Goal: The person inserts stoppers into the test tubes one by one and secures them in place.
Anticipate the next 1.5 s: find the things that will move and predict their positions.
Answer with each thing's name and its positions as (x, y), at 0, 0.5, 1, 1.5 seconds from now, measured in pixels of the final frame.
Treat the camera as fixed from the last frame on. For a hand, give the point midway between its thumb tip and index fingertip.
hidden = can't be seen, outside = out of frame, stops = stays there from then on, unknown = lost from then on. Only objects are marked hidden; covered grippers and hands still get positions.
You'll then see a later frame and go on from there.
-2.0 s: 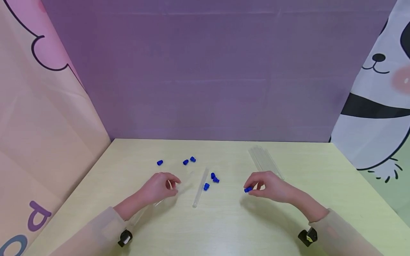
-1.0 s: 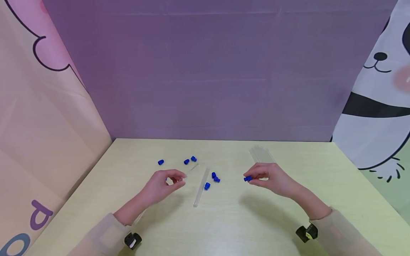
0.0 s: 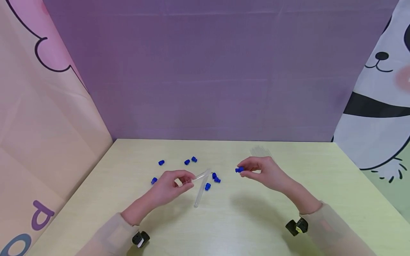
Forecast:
blue stopper: (240, 170) (234, 171) (229, 174) (227, 175)
clear test tube: (184, 184) (188, 184) (193, 185) (197, 185)
left hand: (189, 182) (192, 183) (195, 183) (198, 185)
right hand: (233, 171) (228, 173) (223, 175) (220, 177)

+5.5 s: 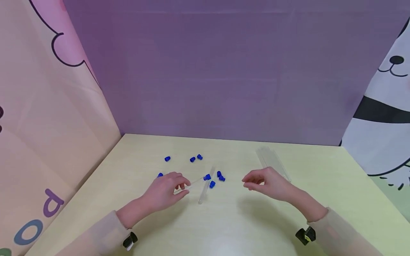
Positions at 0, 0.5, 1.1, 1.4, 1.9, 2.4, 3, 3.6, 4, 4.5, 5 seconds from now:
blue stopper: (207, 177) (197, 171) (188, 174) (188, 175) stops
clear test tube: (183, 188) (178, 188) (173, 197) stops
left hand: (184, 188) (179, 185) (174, 188) (175, 189) (175, 187) (175, 186) (176, 184) (175, 183) (173, 181) (174, 176) (179, 176)
right hand: (237, 184) (242, 187) (247, 190) (249, 192) (251, 193) (249, 191) (242, 187) (235, 181) (227, 179) (221, 177) (217, 177)

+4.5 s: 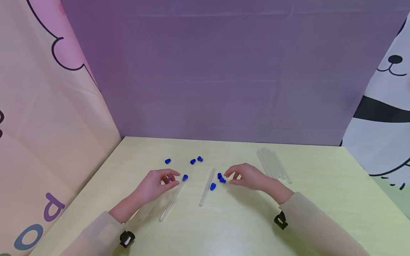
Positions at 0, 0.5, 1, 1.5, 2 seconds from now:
left hand: (174, 178) (180, 178) (185, 177) (187, 176) (193, 177)

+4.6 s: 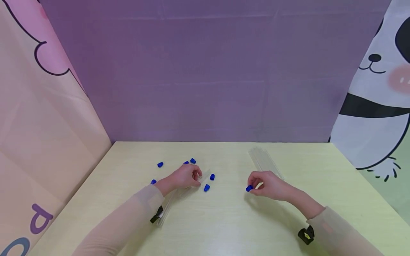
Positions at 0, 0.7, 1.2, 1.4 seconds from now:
clear test tube: (197, 185) (192, 179) (190, 178) (188, 179)

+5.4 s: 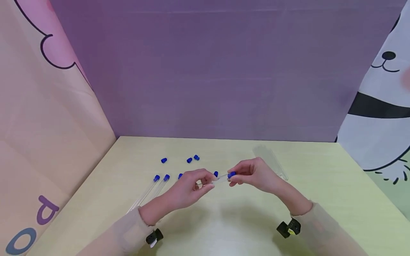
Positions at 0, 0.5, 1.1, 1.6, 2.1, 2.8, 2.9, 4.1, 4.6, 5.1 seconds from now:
blue stopper: (231, 174) (228, 178) (218, 172) (214, 171) (208, 170) (200, 174) (199, 175) stops
clear test tube: (204, 184) (202, 188) (197, 188) (194, 188) (190, 191) (185, 197) stops
left hand: (209, 184) (206, 186) (200, 184) (197, 184) (194, 183) (189, 183) (189, 184) (190, 185) (187, 184) (189, 182)
right hand: (223, 177) (225, 178) (234, 179) (236, 182) (240, 184) (244, 187) (244, 187) (256, 187) (256, 183) (255, 178)

